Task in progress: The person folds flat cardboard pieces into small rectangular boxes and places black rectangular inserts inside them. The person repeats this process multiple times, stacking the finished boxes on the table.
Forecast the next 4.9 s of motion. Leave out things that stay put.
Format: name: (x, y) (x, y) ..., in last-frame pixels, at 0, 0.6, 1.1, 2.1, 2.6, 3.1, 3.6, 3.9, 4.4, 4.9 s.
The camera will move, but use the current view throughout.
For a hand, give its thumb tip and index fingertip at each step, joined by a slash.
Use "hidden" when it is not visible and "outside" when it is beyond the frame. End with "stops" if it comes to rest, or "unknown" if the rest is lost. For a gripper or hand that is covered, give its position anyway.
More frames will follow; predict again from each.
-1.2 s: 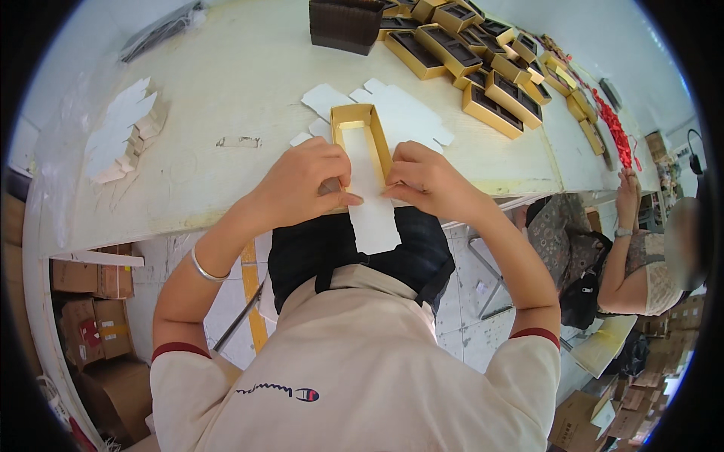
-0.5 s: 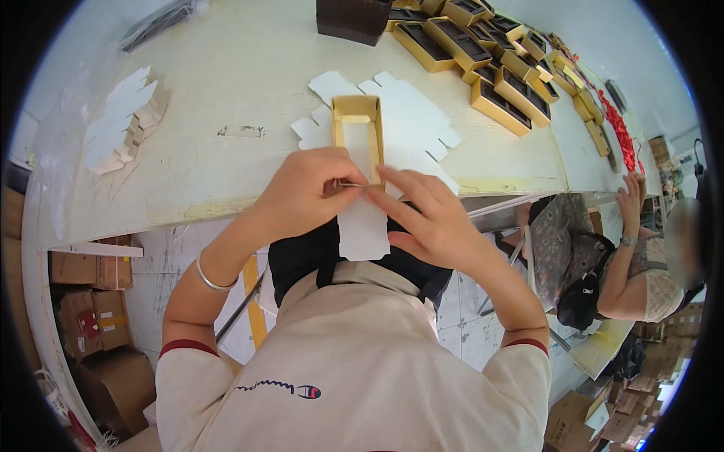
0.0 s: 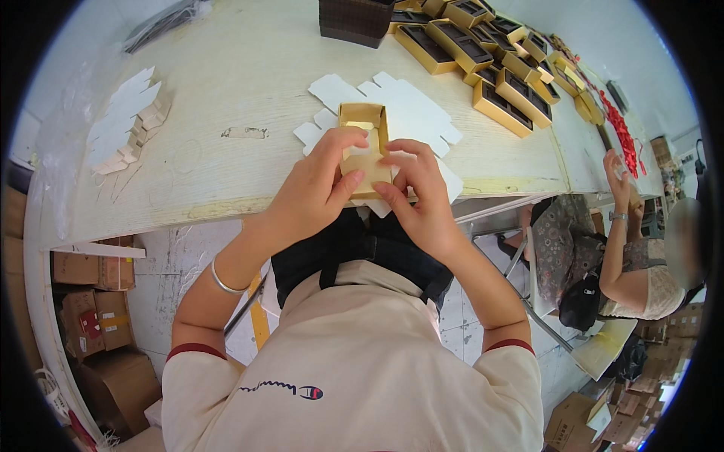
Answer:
gold cardboard box: (364, 151) (364, 144) (367, 145) (374, 158) (379, 154) (378, 153) (389, 146) (381, 145) (390, 136) (390, 151)
black plastic insert: hidden hidden hidden hidden hidden hidden hidden hidden outside (450, 97)
left hand: (355, 169)/(361, 151) (361, 191)/(356, 183) (354, 185)/(351, 184) (360, 111)/(362, 107) (351, 122)/(360, 109) (361, 121)/(360, 110) (368, 111)/(365, 109) (370, 107)/(365, 104) (399, 207)/(382, 171) (368, 184)/(385, 130)
right hand: (379, 189)/(381, 163) (381, 179)/(377, 173) (370, 93)/(369, 99) (375, 117)/(370, 111) (382, 122)/(374, 118) (375, 120)/(370, 112) (398, 12)/outside (372, 12)/(380, 10) outside (474, 82)/(480, 91)

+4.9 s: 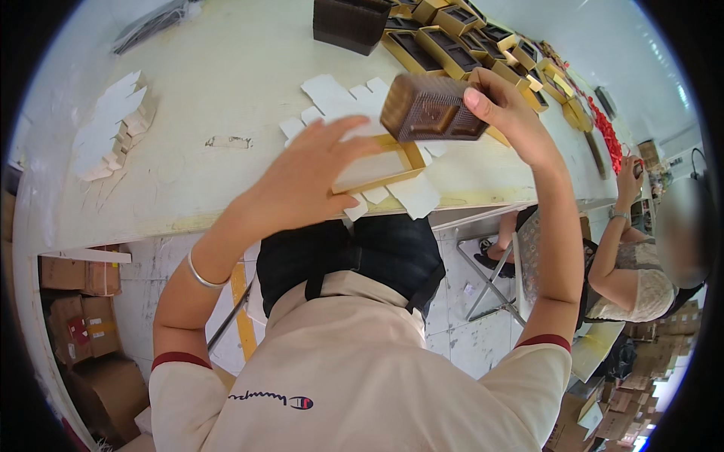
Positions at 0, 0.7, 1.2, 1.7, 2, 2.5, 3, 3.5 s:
gold cardboard box: (373, 165) (348, 160) (341, 164) (339, 160) (344, 157) (499, 46) stops
black plastic insert: (436, 108) (352, 148) (345, 156) (344, 153) (347, 151) (500, 42) stops
flat white cardboard blank: (360, 122) (360, 122) (360, 122) (360, 122) (360, 122) (363, 143) (356, 150) (354, 142)
stack of flat white cardboard blanks: hidden hidden hidden hidden hidden (363, 146) (356, 154) (358, 197)
left hand: (351, 195)/(369, 141) (311, 179)/(332, 121) (358, 193)/(352, 124) (347, 189)/(361, 132) (328, 131)/(334, 97) (343, 215)/(332, 154) (331, 229)/(339, 182) (331, 178)/(331, 167)
right hand: (461, 94)/(466, 101) (398, 150)/(385, 114) (382, 181)/(367, 159) (370, 209)/(367, 163) (349, 205)/(363, 161) (511, 46)/(526, 25) (378, 222)/(376, 169) (388, 181)/(384, 167)

